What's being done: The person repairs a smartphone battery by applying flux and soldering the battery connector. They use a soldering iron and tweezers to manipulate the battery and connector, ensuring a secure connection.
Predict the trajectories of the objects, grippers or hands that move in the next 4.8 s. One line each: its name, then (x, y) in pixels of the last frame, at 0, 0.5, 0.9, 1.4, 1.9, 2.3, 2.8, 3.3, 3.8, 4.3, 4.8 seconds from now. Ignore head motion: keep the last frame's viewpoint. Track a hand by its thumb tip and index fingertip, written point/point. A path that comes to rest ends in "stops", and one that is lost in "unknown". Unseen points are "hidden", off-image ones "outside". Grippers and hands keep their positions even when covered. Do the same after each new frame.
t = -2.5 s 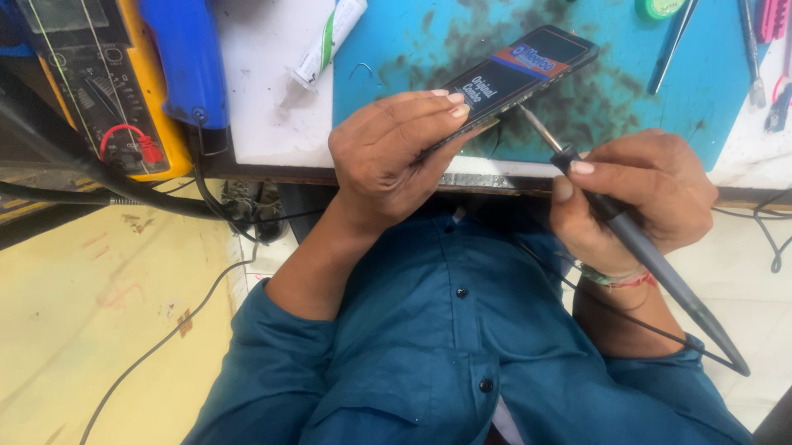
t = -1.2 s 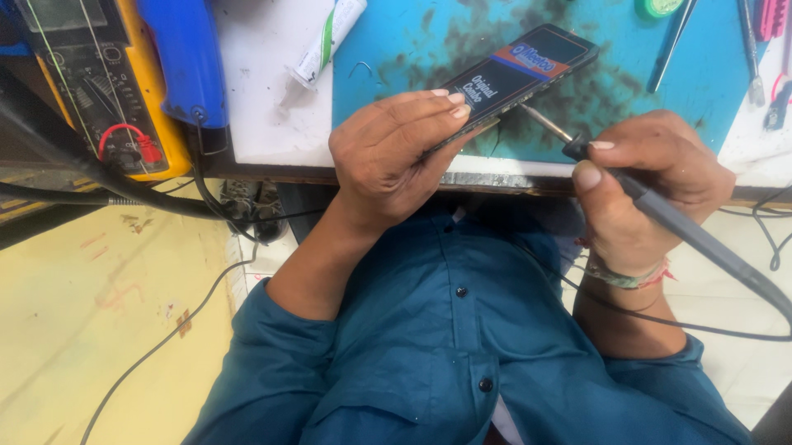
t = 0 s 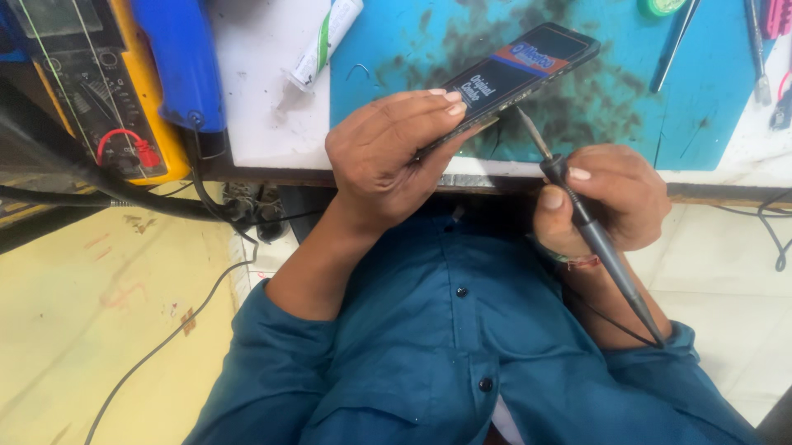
black smartphone: (500, 83) (496, 84) (500, 85) (498, 85) (498, 85) (497, 85) (498, 88) (483, 65) (462, 107) (454, 97) (454, 97)
soldering iron: (585, 220) (595, 223) (591, 220) (583, 220) (576, 215) (576, 215) (598, 211) outside outside outside hidden
left hand: (469, 128)/(457, 110) (468, 119)/(448, 101) (470, 121)/(450, 102) (470, 122)/(450, 104) (470, 123)/(454, 105) (469, 123)/(453, 104) (469, 126)/(454, 107) (458, 123)/(466, 97) (462, 183)/(456, 123) (285, 199)/(282, 175) (179, 199)/(150, 178)
right hand: (546, 182)/(578, 170) (564, 187)/(588, 171) (570, 165)/(581, 158) (551, 178)/(581, 168) (539, 168)/(566, 161) (544, 175)/(569, 165) (581, 161)/(592, 149) (687, 115)/(715, 77) outside (395, 19)/outside outside

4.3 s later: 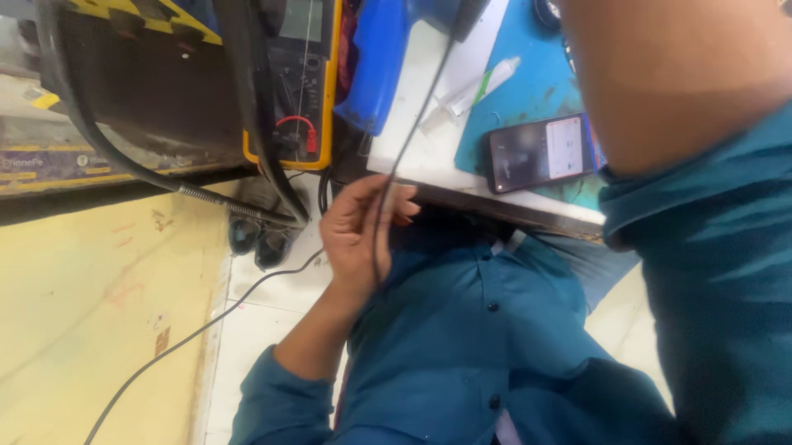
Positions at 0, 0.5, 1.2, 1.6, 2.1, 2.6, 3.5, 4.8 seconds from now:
black smartphone: (547, 152) (547, 152) (547, 152) (547, 152) (547, 152) (558, 152) (516, 223) (523, 257)
metal tweezers: (750, 117) (750, 117) (750, 117) (750, 117) (750, 117) (750, 117) (750, 117) (698, 277)
left hand: (388, 196)/(393, 176) (303, 177)/(293, 154) (317, 131)/(275, 81) (312, 152)/(280, 108) (490, 179)/(494, 144) (574, 161)/(550, 117) (526, 201)/(529, 183) (537, 241)/(544, 230)
right hand: (565, 72)/(550, 36) (510, 48)/(511, 33) (506, 236)/(510, 231) (507, 235)/(512, 228) (540, 221)/(547, 216) (585, 205)/(586, 198) (689, 156)/(710, 154) (596, 287)/(601, 277)

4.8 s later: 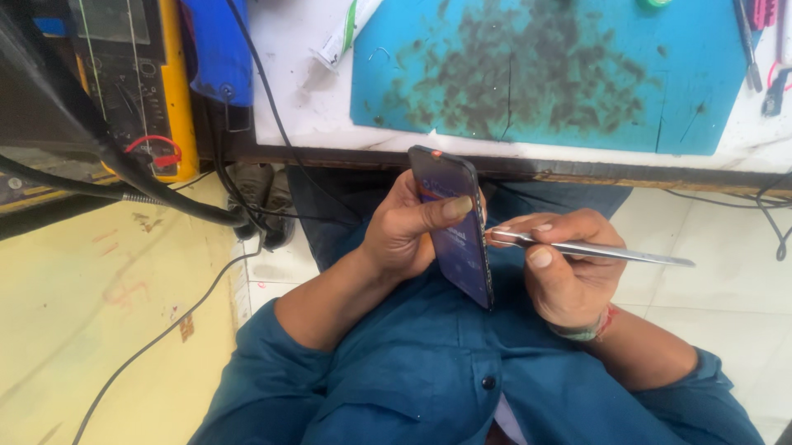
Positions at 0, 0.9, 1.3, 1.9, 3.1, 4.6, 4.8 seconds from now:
metal tweezers: (592, 250) (590, 249) (588, 246) (590, 243) (592, 255) (593, 225) (591, 223)
right hand: (538, 250)/(543, 238) (535, 249)/(544, 234) (532, 247)/(538, 234) (532, 246)/(538, 240) (527, 246)/(537, 233) (525, 236)/(529, 226) (525, 236)/(530, 226)

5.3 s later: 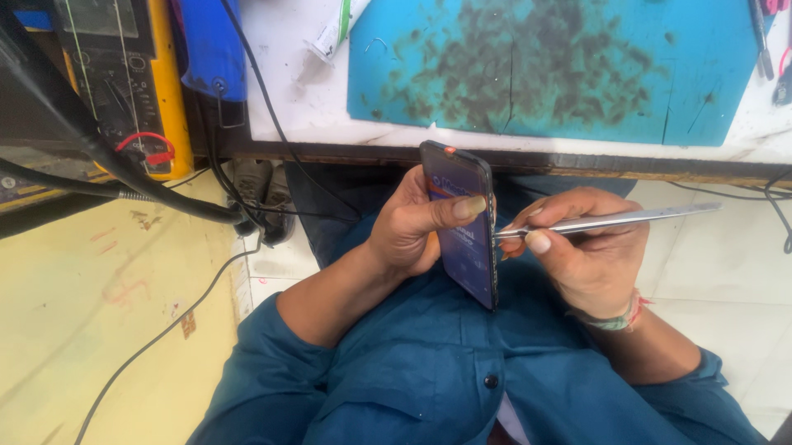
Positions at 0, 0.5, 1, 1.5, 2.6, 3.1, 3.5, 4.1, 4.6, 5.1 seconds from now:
black smartphone: (462, 225) (462, 229) (449, 252) (460, 259) (463, 259) (471, 262) (471, 264) (467, 254) (470, 244) (476, 240)
metal tweezers: (606, 221) (613, 239) (601, 254) (598, 231) (598, 236) (616, 228) (613, 222) (604, 210) (601, 197) (615, 197)
left hand: (469, 206)/(479, 188) (467, 213)/(479, 203) (431, 258)/(444, 249) (446, 265)/(450, 258) (446, 255)/(476, 234) (462, 250)/(484, 233) (461, 255)/(478, 227) (452, 246)/(468, 221) (471, 220)/(489, 200) (477, 218)/(496, 197)
right hand: (533, 234)/(537, 220) (548, 243)/(554, 226) (534, 260)/(558, 232) (524, 246)/(540, 227) (520, 250)/(532, 234) (528, 242)/(538, 227) (525, 238)/(529, 217) (524, 231)/(529, 208) (542, 202)/(548, 195) (552, 203)/(559, 197)

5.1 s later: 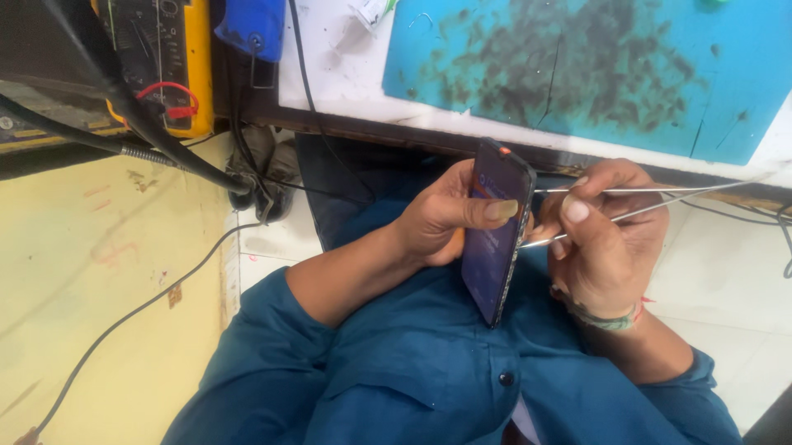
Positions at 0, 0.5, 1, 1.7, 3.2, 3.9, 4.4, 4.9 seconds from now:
metal tweezers: (643, 199) (645, 199) (647, 197) (649, 198) (653, 199) (658, 202) (658, 202) (662, 207)

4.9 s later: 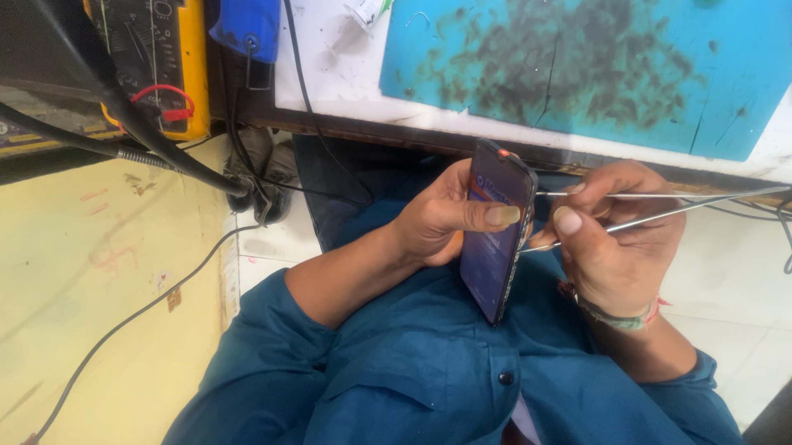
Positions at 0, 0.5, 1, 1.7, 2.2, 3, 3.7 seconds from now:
black smartphone: (497, 230) (498, 230) (498, 230) (498, 230) (497, 230) (473, 211) (454, 162)
metal tweezers: (657, 205) (660, 202) (660, 203) (660, 197) (658, 199) (778, 27) outside
left hand: (503, 214)/(515, 199) (506, 215)/(515, 205) (506, 213)/(516, 204) (507, 212)/(520, 199) (506, 214)/(520, 199) (479, 194)/(489, 176) (471, 152)/(450, 124)
right hand: (567, 207)/(584, 199) (569, 206)/(586, 198) (570, 207)/(583, 198) (574, 202)/(580, 196) (573, 202)/(582, 194) (726, 86)/(760, 56) (514, 212)/(515, 178)

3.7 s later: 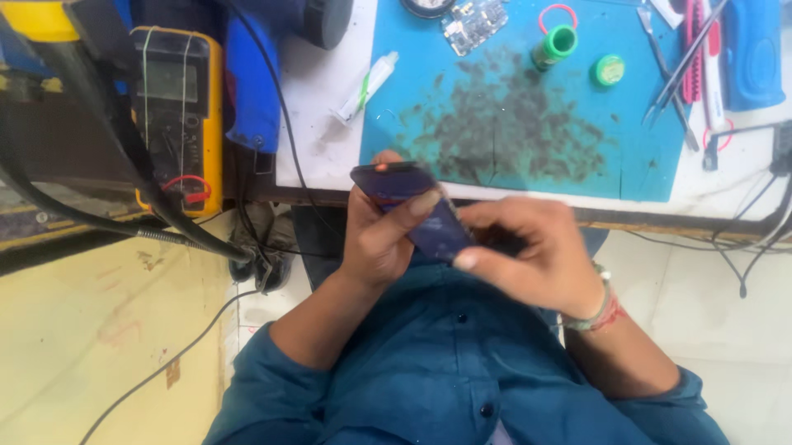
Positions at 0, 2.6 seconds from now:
black smartphone: (418, 213) (459, 224)
left hand: (431, 204)/(413, 184) (418, 254)/(439, 226)

